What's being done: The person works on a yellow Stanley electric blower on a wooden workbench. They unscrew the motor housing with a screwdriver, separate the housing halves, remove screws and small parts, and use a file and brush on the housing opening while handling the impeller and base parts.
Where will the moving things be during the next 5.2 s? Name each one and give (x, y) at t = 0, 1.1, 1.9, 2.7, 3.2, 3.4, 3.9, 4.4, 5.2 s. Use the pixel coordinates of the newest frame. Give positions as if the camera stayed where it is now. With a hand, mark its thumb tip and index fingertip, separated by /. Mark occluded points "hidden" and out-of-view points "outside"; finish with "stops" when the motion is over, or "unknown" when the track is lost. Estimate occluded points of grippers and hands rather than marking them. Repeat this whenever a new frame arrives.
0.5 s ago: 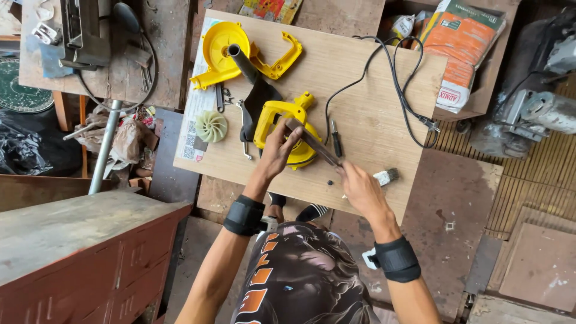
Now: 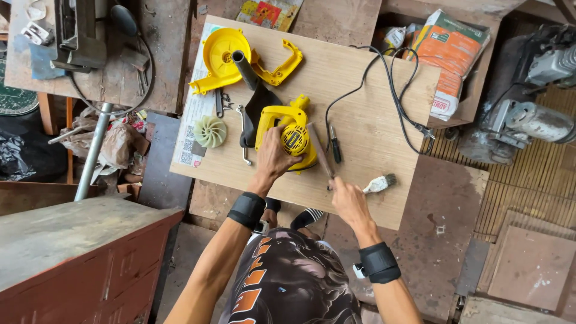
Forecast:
yellow blower motor housing with power cord: (288, 137) (293, 139) (296, 145) (295, 163) (303, 158) (306, 160) (311, 167) (314, 167) (306, 162)
flat metal file: (320, 152) (324, 156) (358, 157) (340, 142) (342, 139) (374, 137) (354, 148) (340, 155) (309, 163)
left hand: (303, 158)/(285, 128) (310, 156)/(286, 129) (264, 134)/(280, 133) (279, 177)/(277, 181) (280, 148)/(285, 146) (283, 152)/(286, 151) (301, 159)/(300, 136) (304, 159)/(304, 138) (299, 157)/(301, 129)
right hand: (338, 181)/(338, 182) (338, 181)/(341, 180) (369, 177)/(371, 172) (331, 160)/(340, 164) (337, 154)/(345, 159) (360, 151)/(364, 154) (333, 152)/(349, 138) (320, 154)/(332, 142) (324, 169)/(320, 140)

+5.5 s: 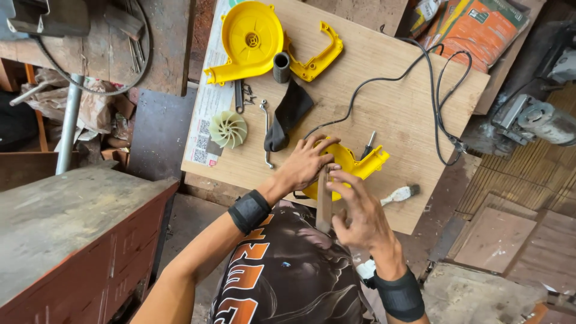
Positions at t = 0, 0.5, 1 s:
yellow blower motor housing with power cord: (340, 167) (328, 169) (327, 170)
flat metal file: (324, 198) (357, 176) (364, 178)
left hand: (330, 172)/(332, 162) (321, 160)/(326, 127) (318, 147)/(319, 144)
right hand: (342, 208)/(330, 183) (362, 198)/(368, 180) (364, 190)/(380, 172)

